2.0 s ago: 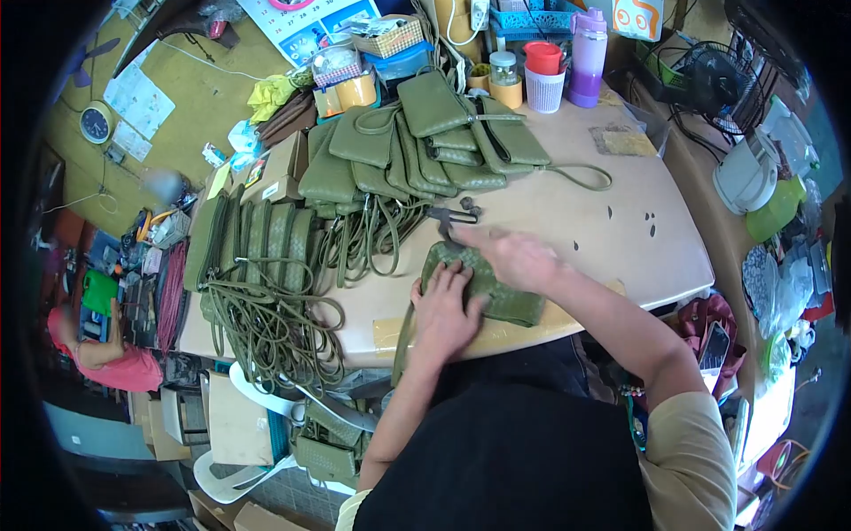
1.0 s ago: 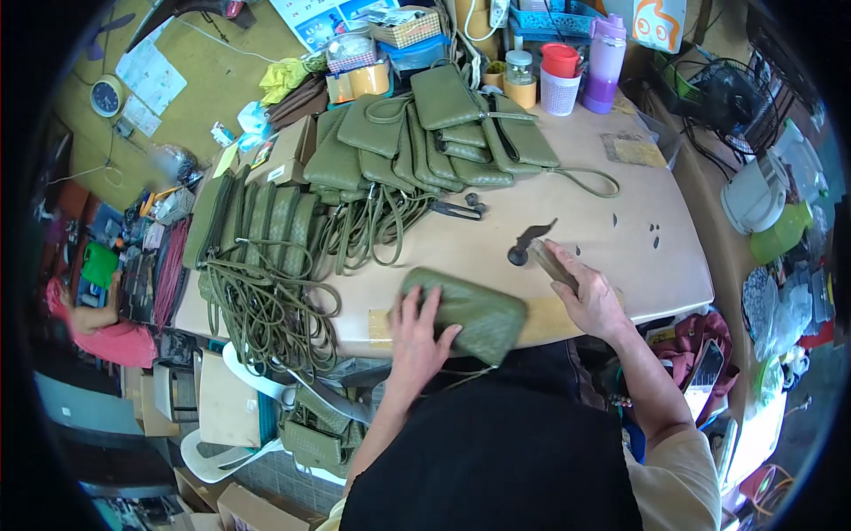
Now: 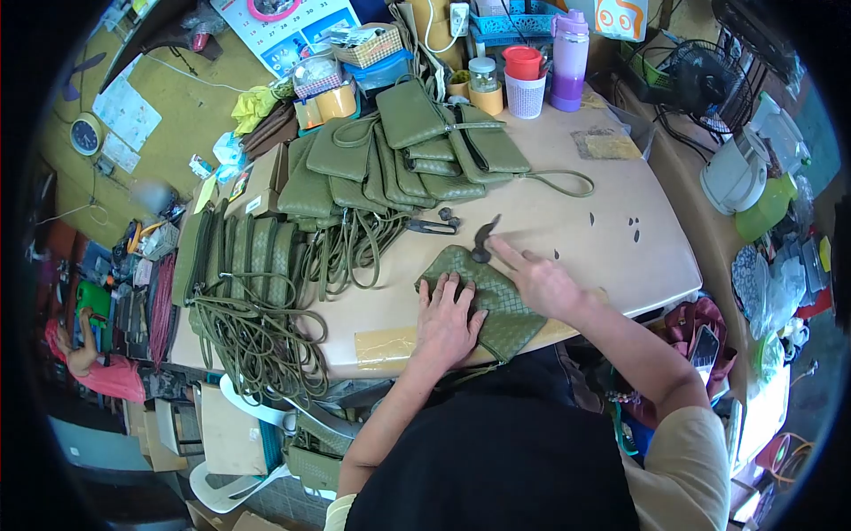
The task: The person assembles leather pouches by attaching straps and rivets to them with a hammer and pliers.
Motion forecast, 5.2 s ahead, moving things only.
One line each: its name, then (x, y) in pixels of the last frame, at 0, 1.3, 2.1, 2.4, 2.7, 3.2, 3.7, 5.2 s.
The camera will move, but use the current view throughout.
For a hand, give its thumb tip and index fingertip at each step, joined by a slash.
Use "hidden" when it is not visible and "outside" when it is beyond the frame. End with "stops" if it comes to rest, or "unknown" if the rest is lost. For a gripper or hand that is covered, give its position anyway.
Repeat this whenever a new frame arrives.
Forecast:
green woven pouch with wrist strap: (483, 303) (471, 292) (464, 302) (452, 309) (452, 295) (429, 299) (460, 325) (461, 318)
wooden-handled hammer: (503, 256) (559, 330) (508, 231) stops
left hand: (481, 311)/(470, 282) (485, 315)/(483, 292) (407, 316)/(389, 297) (398, 330)/(393, 320) (443, 334)/(432, 308) (498, 322)/(498, 312) (423, 306)/(409, 285) (436, 342)/(425, 320)
right hand: (521, 262)/(499, 224) (570, 348)/(553, 315) (521, 312)/(516, 288) (511, 298)/(508, 272) (500, 300)/(497, 277) (494, 314)/(492, 296) (494, 324)/(508, 323) (497, 333)/(500, 328)

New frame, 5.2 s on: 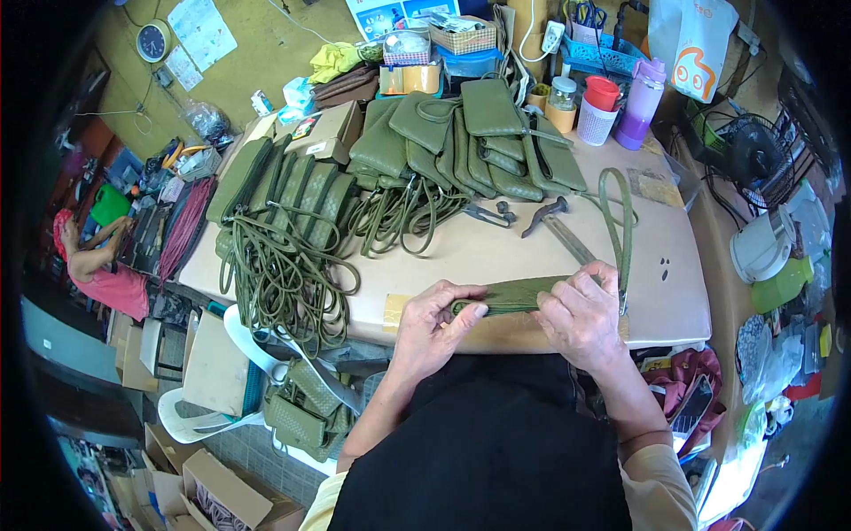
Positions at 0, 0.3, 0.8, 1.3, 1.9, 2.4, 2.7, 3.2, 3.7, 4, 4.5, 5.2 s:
green woven pouch with wrist strap: (515, 295) (509, 327) (503, 323) (522, 353) (487, 310) (503, 296) (497, 289) (487, 300) (503, 262) (489, 270) (521, 294) (524, 297)
left hand: (486, 311)/(478, 290) (485, 319)/(482, 304) (488, 309)/(487, 305) (476, 330)/(491, 314) (419, 307)/(423, 293) (433, 309)/(435, 294) (451, 279)/(445, 267) (509, 290)/(500, 287) (487, 260)/(490, 241) (478, 272)/(451, 228) (482, 287)/(494, 280) (490, 303)/(487, 295)
right hand: (542, 317)/(550, 311) (527, 318)/(554, 310) (498, 310)/(514, 300) (501, 312)/(520, 320) (549, 304)/(578, 287) (555, 295)/(556, 279) (536, 297)/(537, 283) (532, 289)/(530, 278) (526, 268)/(545, 239) (519, 303)/(515, 273) (525, 292)/(520, 282) (520, 297)/(520, 288)

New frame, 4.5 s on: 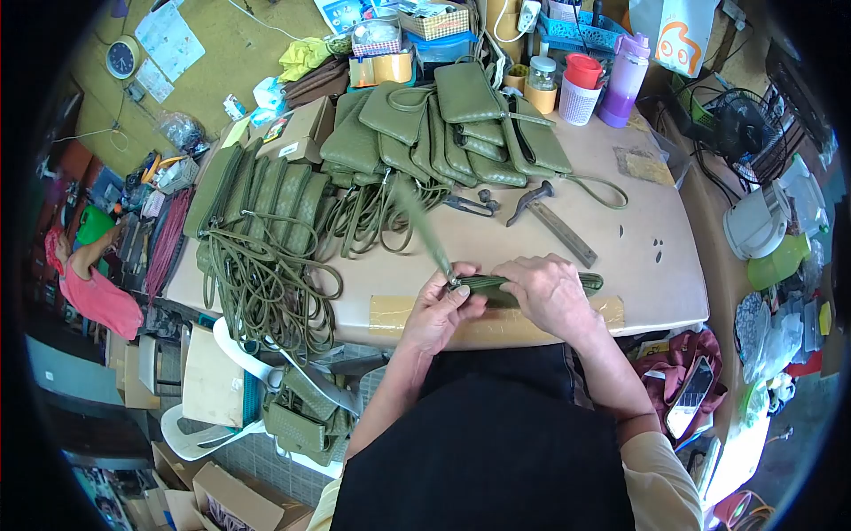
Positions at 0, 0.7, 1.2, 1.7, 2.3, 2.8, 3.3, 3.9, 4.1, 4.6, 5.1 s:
green woven pouch with wrist strap: (508, 289) (512, 292) (511, 296) (513, 306) (493, 290) (494, 292) (495, 256) (482, 271) (482, 271) (487, 274) (491, 268)
left hand: (466, 285)/(479, 276) (476, 300)/(473, 291) (480, 302)/(480, 296) (482, 319)/(480, 307) (447, 288)/(444, 276) (450, 280)/(448, 290) (460, 293)/(458, 280) (457, 292)/(453, 288) (456, 291)/(454, 289) (446, 315)/(446, 298) (444, 289)/(441, 281)
right hand: (513, 287)/(507, 277) (508, 293)/(506, 283) (503, 283)/(506, 286) (506, 289)/(510, 295) (527, 288)/(537, 277) (530, 277)/(535, 276) (544, 271)/(545, 268) (496, 289)/(496, 286) (509, 288)/(506, 283) (538, 286)/(538, 276) (493, 200)/(486, 190)

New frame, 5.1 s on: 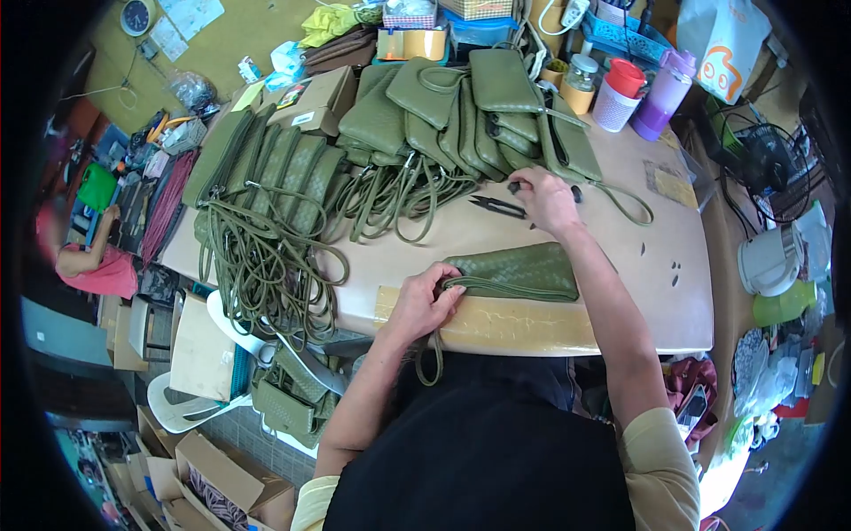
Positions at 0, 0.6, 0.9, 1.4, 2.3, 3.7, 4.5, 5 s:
green woven pouch with wrist strap: (511, 272) (512, 273) (493, 275) (509, 273) (520, 242) (519, 295) (531, 304) (524, 299)
small dark metal tool: (515, 187) (455, 276) (495, 254) (562, 284) (562, 279) (526, 276) (560, 283) (570, 318)
left hand: (459, 288)/(456, 279) (459, 287)/(458, 281) (459, 288)/(459, 280) (461, 286)/(460, 280) (467, 310)/(461, 301) (488, 298)/(488, 294) (486, 306)/(483, 304) (489, 297)/(478, 291)
right hand: (520, 199)/(513, 187) (469, 280)/(467, 270) (493, 272)/(493, 260) (568, 292)/(569, 276) (544, 298)/(551, 269) (529, 284)/(524, 274) (558, 293)/(562, 285) (563, 328)/(566, 310)

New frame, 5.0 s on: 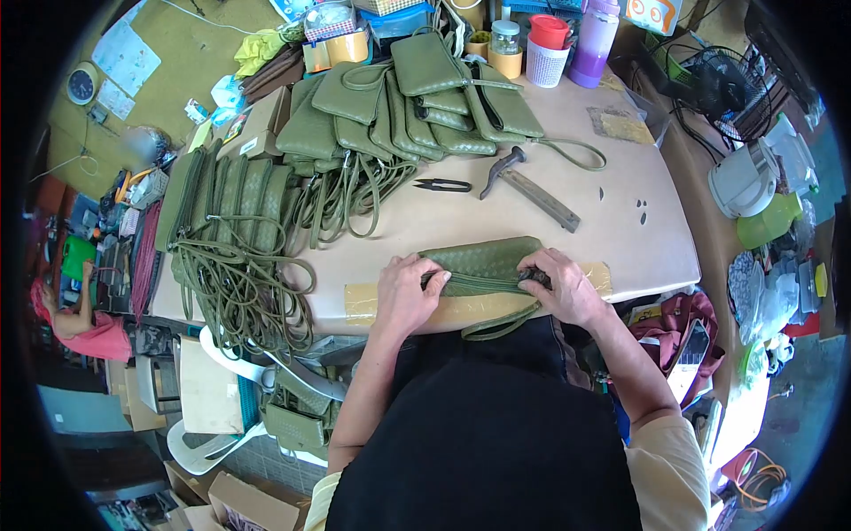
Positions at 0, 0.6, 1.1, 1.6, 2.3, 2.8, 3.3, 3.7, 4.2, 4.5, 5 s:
green woven pouch with wrist strap: (481, 267) (478, 268) (487, 267) (484, 272) (471, 286) (478, 299) (474, 278) (484, 276) (498, 339) (469, 273) (472, 269)
small dark metal tool: (535, 276) (546, 277) (555, 278) (531, 217) (431, 218) (431, 218) (424, 194) (475, 172) stops
left hand: (446, 272)/(436, 269) (457, 279)/(448, 279) (458, 277)/(447, 278) (455, 316)/(455, 299) (440, 297)/(416, 255) (410, 273)/(410, 283) (439, 200)/(427, 191) (465, 204)/(458, 191) (391, 310)/(389, 307) (462, 260)/(458, 225) (444, 286)/(413, 247)
right hand: (528, 287)/(527, 269) (511, 286)/(514, 276) (558, 287)/(561, 276) (534, 222)/(526, 213) (503, 302)/(512, 257) (531, 253)/(534, 247) (527, 253)/(536, 244) (528, 257)/(540, 245) (579, 256)/(578, 271) (473, 272)/(497, 220) (503, 302)/(530, 248)

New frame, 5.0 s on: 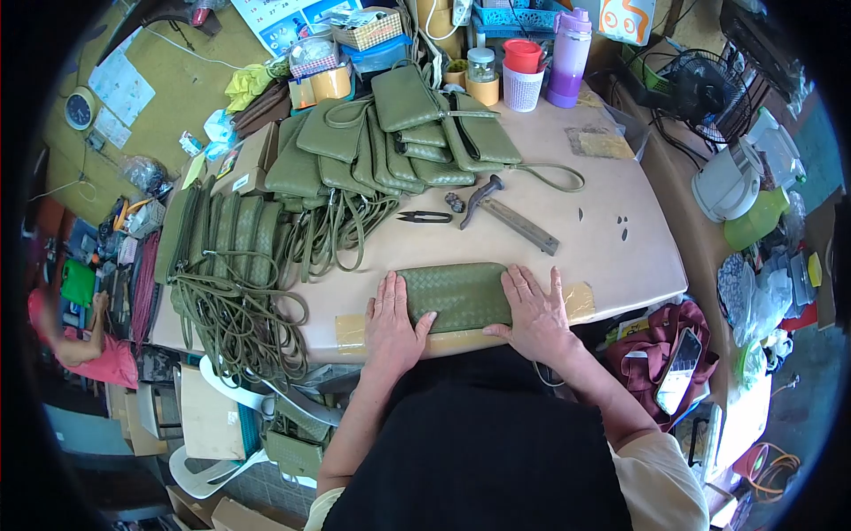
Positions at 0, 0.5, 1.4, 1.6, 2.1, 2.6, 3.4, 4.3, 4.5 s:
green woven pouch with wrist strap: (455, 297) (444, 297) (448, 297) (450, 299) (443, 300) (450, 299) (424, 229) (135, 223) (184, 236)
wooden-handled hammer: (511, 218) (517, 208) (534, 270) (530, 266) (413, 255) (512, 267) (536, 224) stops
left hand: (428, 315)/(397, 278) (503, 332)/(503, 291) (491, 330)/(481, 288) (447, 335)/(430, 298) (453, 339)/(437, 305) (452, 339)/(438, 304) (362, 299)/(316, 270) (117, 263)/(113, 264) (206, 249)/(179, 238)
right hand: (486, 327)/(510, 273) (515, 224)/(523, 205) (545, 301)/(540, 259) (545, 292)/(535, 248) (445, 267)/(402, 238) (532, 280)/(512, 245) (462, 280)/(449, 258) (433, 331)/(423, 322) (433, 333)/(424, 327)

